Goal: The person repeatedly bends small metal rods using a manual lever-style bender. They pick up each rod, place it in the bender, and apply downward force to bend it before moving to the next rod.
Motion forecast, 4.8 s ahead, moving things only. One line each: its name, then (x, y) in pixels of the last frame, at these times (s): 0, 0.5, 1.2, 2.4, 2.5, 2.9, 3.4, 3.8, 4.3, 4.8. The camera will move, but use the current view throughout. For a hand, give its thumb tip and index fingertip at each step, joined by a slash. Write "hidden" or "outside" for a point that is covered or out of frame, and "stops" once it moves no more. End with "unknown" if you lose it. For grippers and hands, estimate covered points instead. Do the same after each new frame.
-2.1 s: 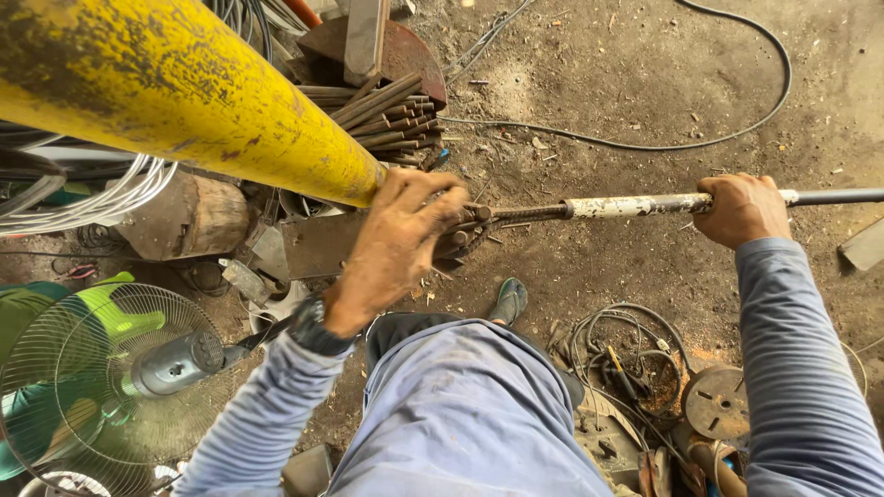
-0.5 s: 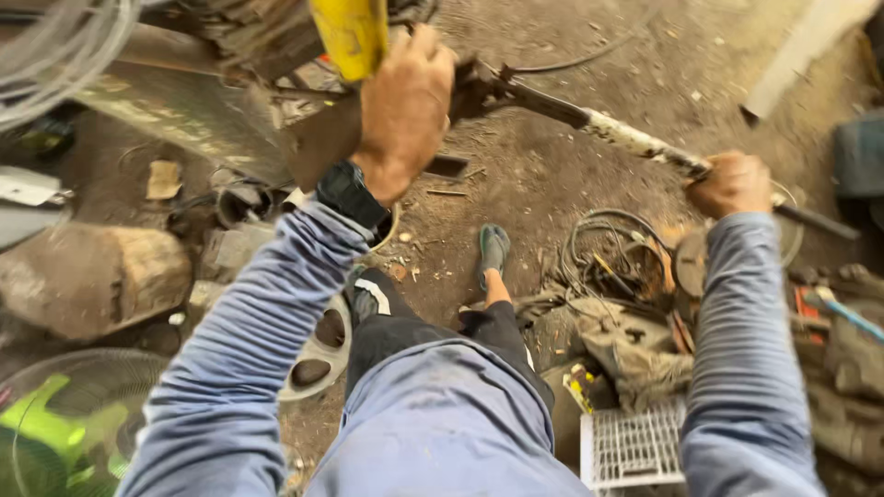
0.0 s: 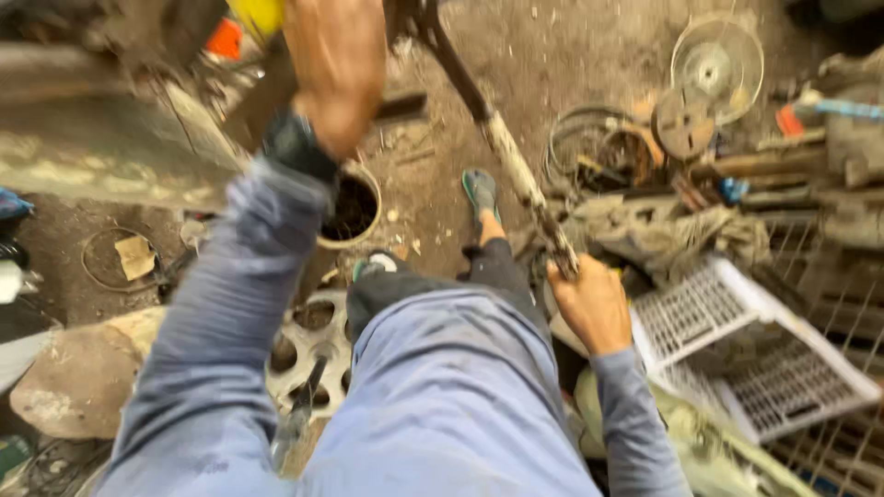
long metal bender lever with chipped white sleeve: (514, 166) (570, 134) (527, 50) (498, 15) (502, 16) (531, 20) (569, 74) (536, 170) (551, 173) (583, 116)
short rusty metal rod: hidden outside outside (436, 8) (439, 11) (444, 8) (439, 18) (440, 55) (407, 67) (433, 177)
right hand: (551, 269)/(567, 278) (633, 157)/(641, 158) (599, 13)/(608, 12) outside outside outside (647, 111)/(655, 118) (583, 258)/(598, 268) (603, 215)/(616, 215) (631, 131)/(644, 126)

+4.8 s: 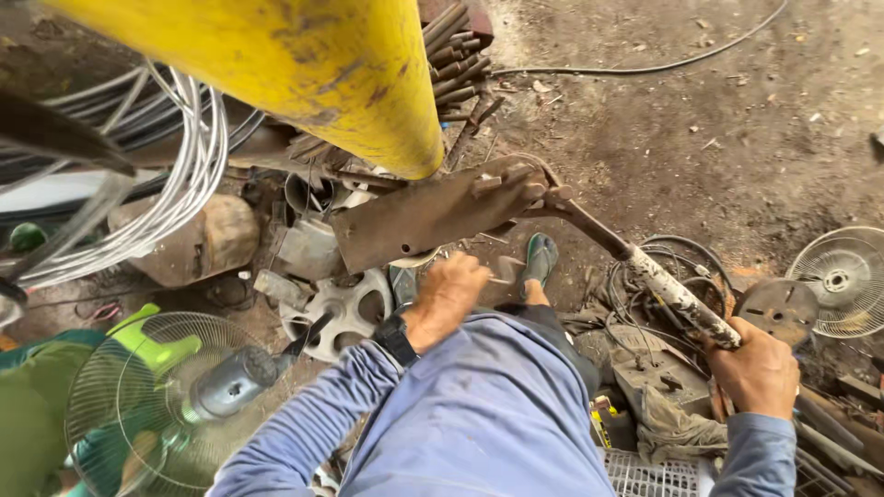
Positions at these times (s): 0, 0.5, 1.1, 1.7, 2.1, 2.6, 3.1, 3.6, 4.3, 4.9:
long metal bender lever with chipped white sleeve: (667, 286) (669, 264) (661, 223) (658, 210) (666, 207) (666, 204) (679, 197) (666, 136) (666, 136) (679, 141)
short rusty metal rod: hidden hidden hidden hidden hidden hidden (367, 251) (536, 176) (531, 182) (521, 186)
left hand: (476, 285)/(483, 279) (505, 272)/(511, 262) (497, 161)/(493, 118) (325, 157)/(335, 132) (376, 130)/(369, 83) (368, 129)/(369, 88) (380, 286)/(369, 263) (478, 222)/(504, 186) (482, 209)/(488, 177) (471, 207)/(480, 184)
right hand: (703, 332)/(718, 332) (724, 306)/(737, 300) (732, 253)/(747, 250) (739, 221)/(753, 231) (745, 218)/(757, 227) (743, 216)/(757, 224) (761, 193)/(774, 208) (757, 118)/(760, 123) (750, 125)/(752, 124) (756, 137)/(751, 128)

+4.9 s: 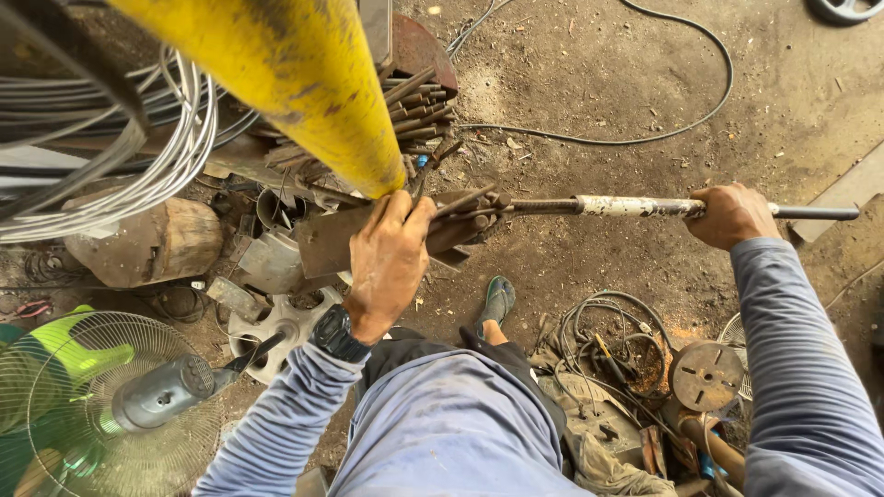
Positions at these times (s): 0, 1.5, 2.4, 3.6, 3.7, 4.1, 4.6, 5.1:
long metal bender lever with chipped white sleeve: (628, 206) (555, 339) (602, 228) (607, 185) (607, 192) (630, 204) (573, 310) (501, 352)
short rusty metal rod: (467, 214) hidden (568, 168) (499, 192) (499, 193) (500, 194) (470, 225) (436, 244)
short rusty metal rod: (456, 204) (455, 162) hidden (463, 183) (461, 186) (463, 180) (454, 169) (392, 217)
left hand: (419, 225)/(429, 206) (417, 204)/(429, 178) (497, 191)/(528, 158) (448, 200)/(448, 162) (445, 198)/(445, 162) (435, 191)/(441, 170) (429, 180)/(431, 168) (393, 228)/(391, 209)
right hand: (692, 213)/(689, 205) (570, 398)/(578, 405) (676, 235)/(682, 249) (670, 191)/(669, 178) (675, 196)/(671, 188) (699, 234)/(696, 232) (594, 397)/(597, 409) (495, 434)/(503, 444)

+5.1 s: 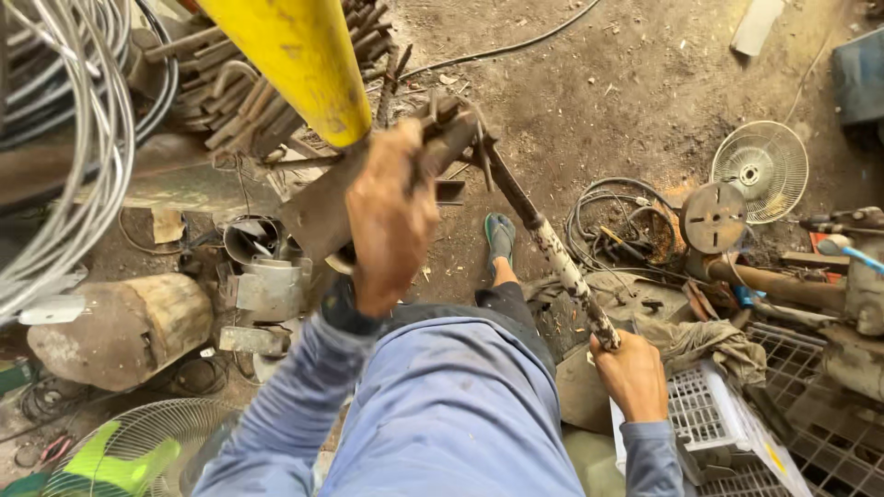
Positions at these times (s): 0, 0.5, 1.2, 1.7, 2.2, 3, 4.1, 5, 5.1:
long metal bender lever with chipped white sleeve: (559, 260) (609, 223) (621, 171) (595, 111) (573, 70) (570, 71) (612, 111) (557, 271) (558, 269)
short rusty metal rod: (482, 145) (508, 133) hidden hidden hidden hidden hidden hidden hidden
short rusty metal rod: (425, 141) (502, 175) (483, 137) (469, 109) (471, 112) (474, 103) hidden hidden hidden
left hand: (430, 154)/(423, 129) (531, 168)/(530, 160) (411, 243)/(408, 229) (450, 170)/(470, 103) (440, 173)/(473, 105) (449, 138)/(461, 88) (425, 116)/(438, 90) (464, 113)/(451, 88) (462, 117)/(448, 89)
right hand: (596, 332)/(606, 339) (654, 257)/(665, 261) (673, 179)/(685, 184) (667, 86)/(672, 92) (634, 33)/(633, 35) (636, 32)/(629, 34) (686, 140)/(689, 142) (565, 347)/(580, 359) (566, 344)/(582, 358)

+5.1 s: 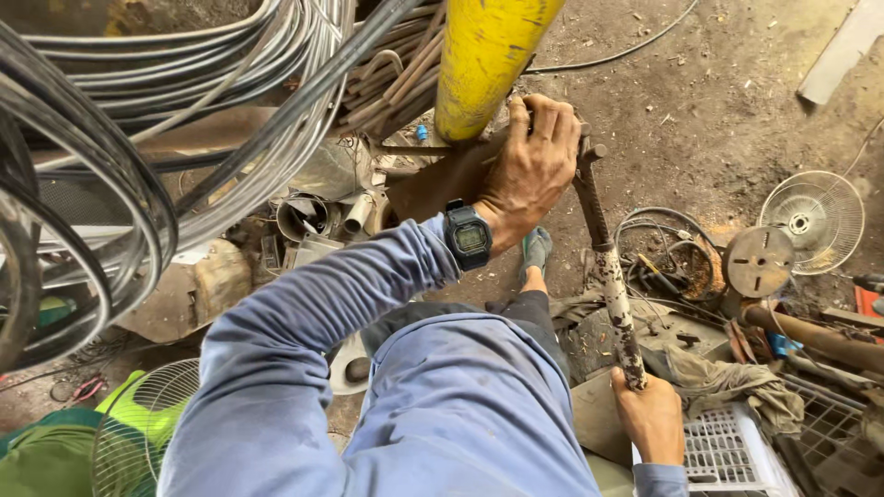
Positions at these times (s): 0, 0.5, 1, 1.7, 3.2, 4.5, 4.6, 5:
long metal bender lever with chipped white sleeve: (615, 293) (618, 278) (651, 204) (619, 107) (657, 110) (605, 262) (602, 263) (605, 269)
short rusty metal rod: hidden (537, 125) (572, 101) (635, 81) (572, 114) (552, 150) stops
left hand: (557, 131)/(552, 103) (506, 161)/(516, 130) (555, 81)/(542, 66) (627, 115)/(639, 78) (517, 132)/(519, 97) (541, 189)/(545, 174) (554, 188)/(560, 186) (556, 177)/(564, 182)
right hand: (615, 368)/(627, 386) (645, 346)/(648, 358) (725, 220)/(738, 221) (698, 73)/(702, 74) (733, 101)/(727, 101) (631, 338)/(638, 351) (633, 340)/(639, 352) (643, 333)/(652, 343)

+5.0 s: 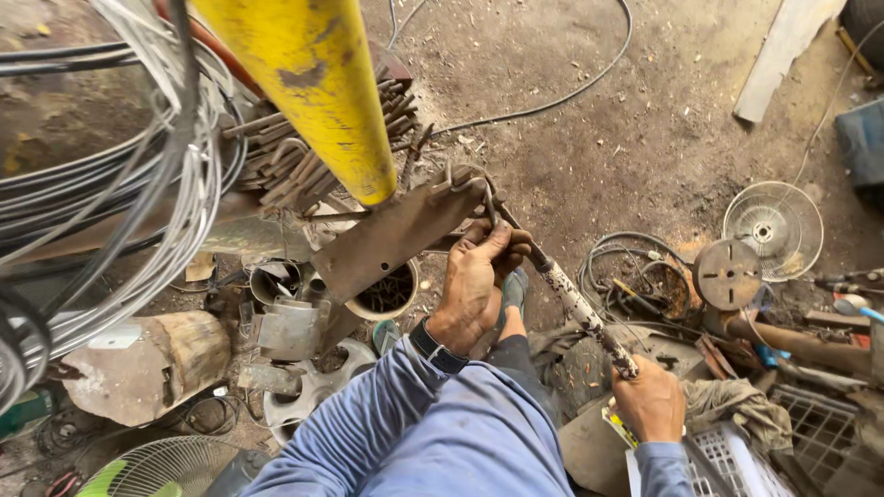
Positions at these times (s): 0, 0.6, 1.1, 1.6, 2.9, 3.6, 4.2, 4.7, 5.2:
long metal bender lever with chipped white sleeve: (572, 300) (613, 265) (625, 259) (628, 242) (593, 196) (597, 193) stops
short rusty metal rod: (488, 197) (522, 168) (498, 295) hidden hidden hidden hidden hidden hidden
short rusty metal rod: hidden hidden hidden hidden hidden hidden hidden (418, 7) (489, 137)
left hand: (500, 223)/(508, 227) (529, 204)/(553, 210) (473, 307)/(473, 308) (439, 294)/(446, 283) (391, 107)/(375, 93) (395, 91)/(379, 63) (389, 72)/(375, 51) outside (501, 155)/(516, 119)
right hand: (617, 362)/(628, 371) (663, 301)/(676, 308) (675, 291)/(689, 298) (683, 263)/(700, 275) (659, 189)/(676, 192) stops

